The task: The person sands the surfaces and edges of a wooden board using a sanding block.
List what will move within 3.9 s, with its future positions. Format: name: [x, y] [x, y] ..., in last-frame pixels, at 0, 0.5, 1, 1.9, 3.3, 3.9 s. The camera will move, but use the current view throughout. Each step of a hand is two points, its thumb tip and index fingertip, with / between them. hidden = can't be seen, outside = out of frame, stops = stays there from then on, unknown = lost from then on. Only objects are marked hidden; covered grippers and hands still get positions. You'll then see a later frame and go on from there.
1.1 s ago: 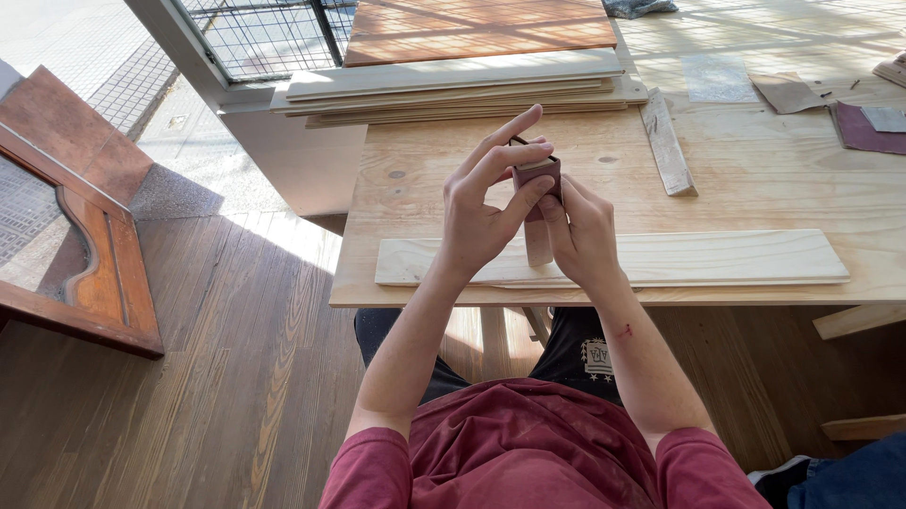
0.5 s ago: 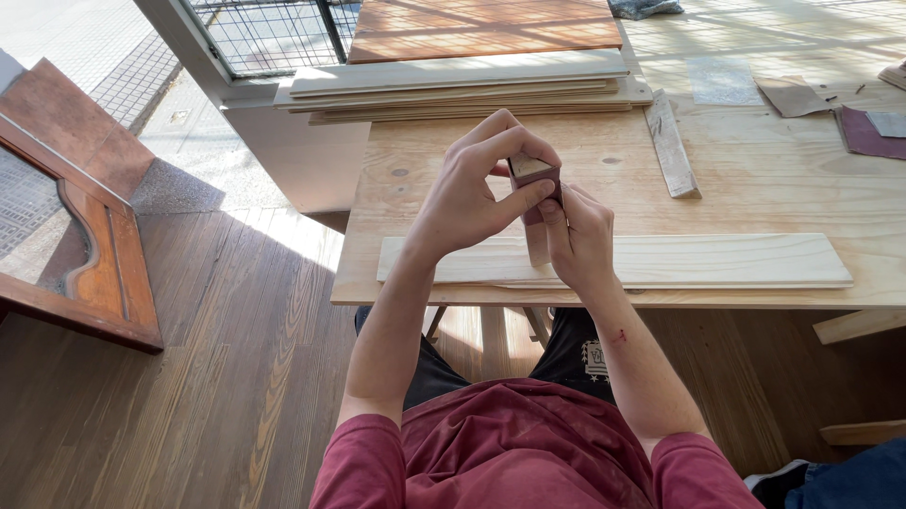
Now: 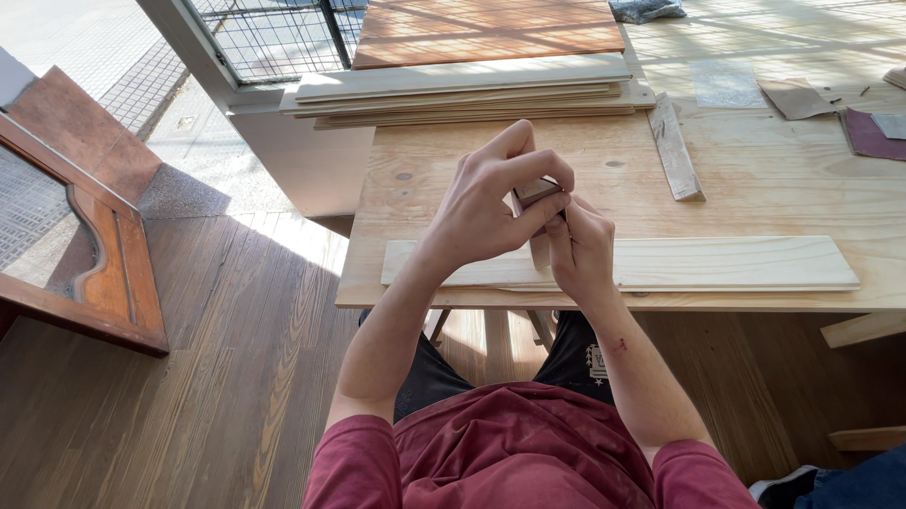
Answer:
wooden sanding block wrapped in sandpaper: [539, 221] [546, 226] [546, 226] [619, 242] [627, 268] [540, 252]
long pale wooden board: [621, 263] [621, 263] [621, 263] [621, 263] [612, 258] [598, 256]
left hand: [565, 196]/[568, 186] [583, 216]/[573, 200] [580, 214]/[573, 196] [489, 299]/[496, 245] [500, 299]/[488, 237] [444, 302]/[427, 246]
right hand: [554, 209]/[546, 232] [568, 221]/[554, 234] [569, 223]/[551, 234] [615, 245]/[606, 212] [571, 268]/[564, 244] [483, 254]/[484, 239]

